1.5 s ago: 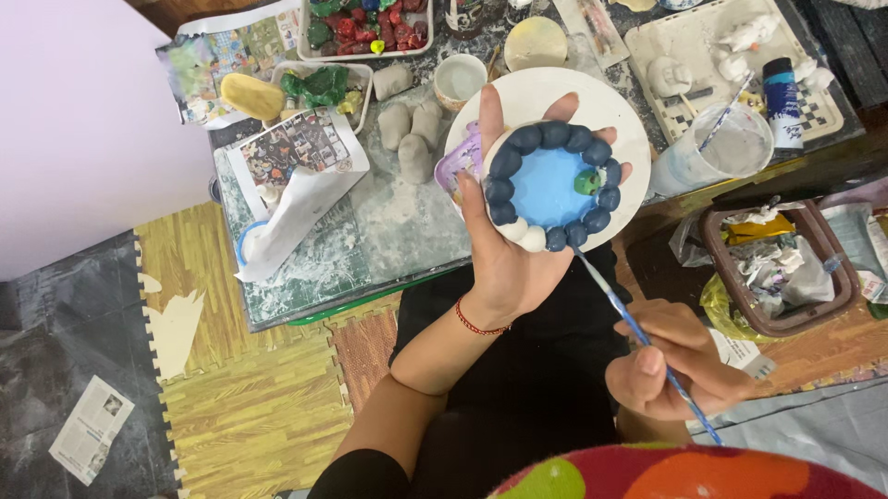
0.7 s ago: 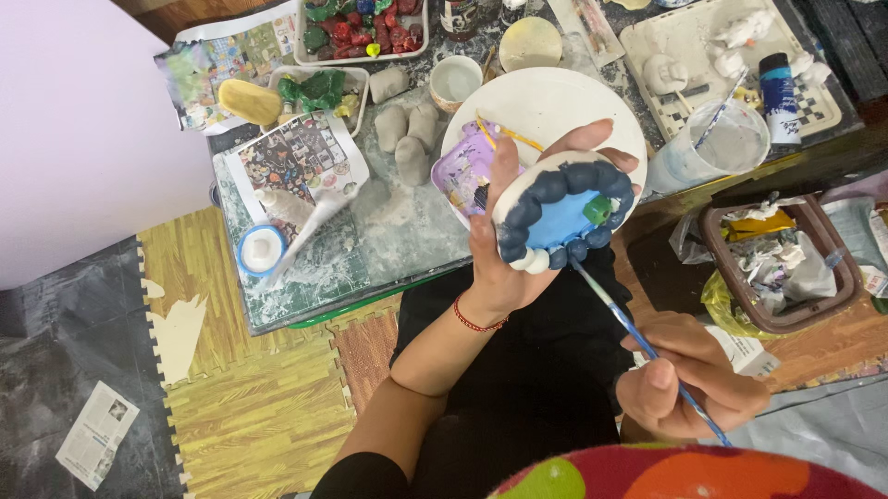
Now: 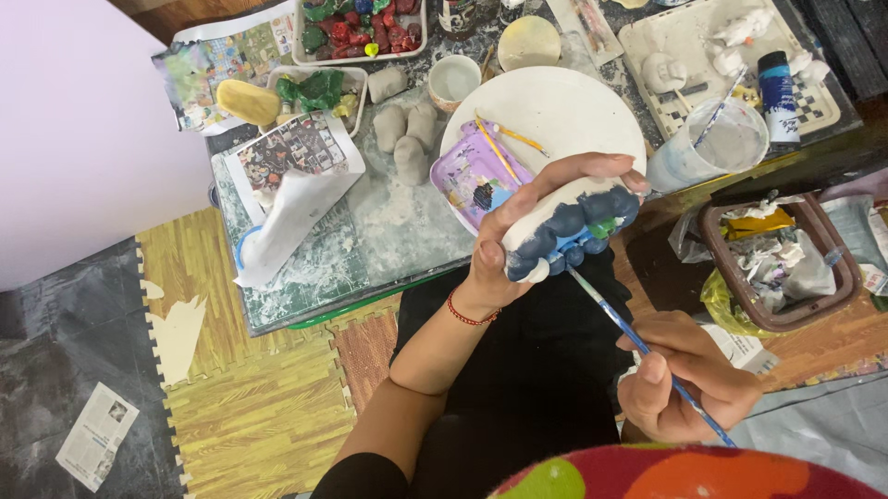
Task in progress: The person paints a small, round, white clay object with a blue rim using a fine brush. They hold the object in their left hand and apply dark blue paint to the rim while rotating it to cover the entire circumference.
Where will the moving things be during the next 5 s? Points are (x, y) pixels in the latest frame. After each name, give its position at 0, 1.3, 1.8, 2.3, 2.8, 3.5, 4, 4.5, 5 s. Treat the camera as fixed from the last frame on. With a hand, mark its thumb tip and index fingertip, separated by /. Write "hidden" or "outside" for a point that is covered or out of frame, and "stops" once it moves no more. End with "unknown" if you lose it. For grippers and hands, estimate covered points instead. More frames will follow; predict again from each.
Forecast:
round clay dish with dark blue rim: (570, 229) (578, 242) (584, 240) (584, 239) (584, 235) (549, 195) (542, 184) (534, 183) (547, 175)
blue-handled fine paintbrush: (649, 355) (648, 356) (648, 360) (653, 358) (663, 357) (635, 337) (637, 331) (634, 339) (695, 338)
left hand: (483, 239)/(595, 186) (492, 260)/(546, 227) (505, 260)/(557, 228) (510, 259)/(565, 228) (511, 257)/(566, 227) (481, 167)/(572, 140) (464, 176)/(523, 102) (457, 176)/(493, 101) (480, 160)/(502, 95)
right hand: (650, 362)/(685, 349) (663, 369)/(699, 353) (652, 366)/(671, 354) (654, 359)/(684, 341) (649, 344)/(663, 345) (623, 319)/(632, 318) (631, 321)/(649, 316) (627, 317)/(643, 317) (693, 339)/(717, 333)

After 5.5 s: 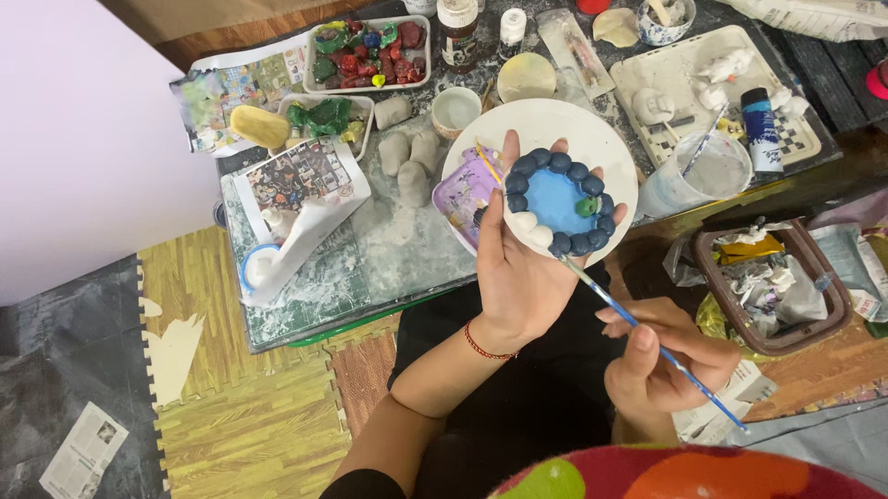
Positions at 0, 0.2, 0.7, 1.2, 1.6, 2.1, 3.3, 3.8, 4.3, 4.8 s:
round clay dish with dark blue rim: (558, 202) (557, 201) (550, 200) (538, 208) (541, 201) (536, 203) (545, 199) (474, 166) (458, 160) (470, 155)
blue-handled fine paintbrush: (655, 345) (651, 350) (636, 343) (643, 348) (646, 343) (637, 348) (614, 348) (709, 268) (600, 285) (592, 289)
left hand: (497, 190)/(514, 133) (499, 190)/(514, 132) (489, 196)/(495, 135) (493, 225)/(472, 146) (481, 200)/(483, 137) (482, 211)/(473, 138) (486, 196)/(487, 133) (419, 166)/(419, 117) (410, 163)/(409, 117) (424, 154)/(429, 113)
right hand: (644, 331)/(675, 328) (650, 354)/(682, 344) (647, 336)/(629, 338) (647, 342)/(633, 340) (643, 338)/(664, 327) (636, 355)/(669, 356) (598, 352)/(625, 355) (704, 298)/(723, 295) (582, 276)/(596, 276) (565, 280)/(582, 277)

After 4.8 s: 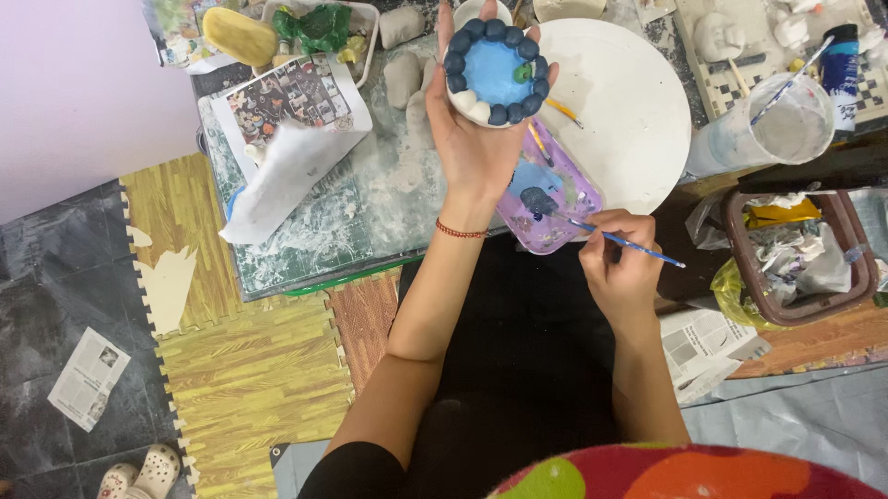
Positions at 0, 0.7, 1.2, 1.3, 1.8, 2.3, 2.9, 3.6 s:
round clay dish with dark blue rim: (495, 73) (505, 81) (520, 84) (530, 89) (514, 89) (522, 89) (521, 88) (597, 157)
blue-handled fine paintbrush: (622, 241) (611, 235) (601, 227) (609, 229) (613, 237) (622, 231) (632, 241) (696, 348)
left hand: (440, 70)/(448, 14) (453, 75)/(461, 25) (467, 80)/(484, 36) (475, 84)/(495, 36) (461, 83)/(491, 46) (469, 82)/(509, 53) (466, 81)/(495, 44) (497, 135)/(539, 61)
right hand: (591, 229)/(612, 227) (580, 222)/(599, 220) (576, 218)/(596, 216) (581, 217)/(601, 216) (583, 224)/(602, 222) (587, 216)/(607, 218) (609, 223)/(632, 228) (707, 351)/(740, 340)

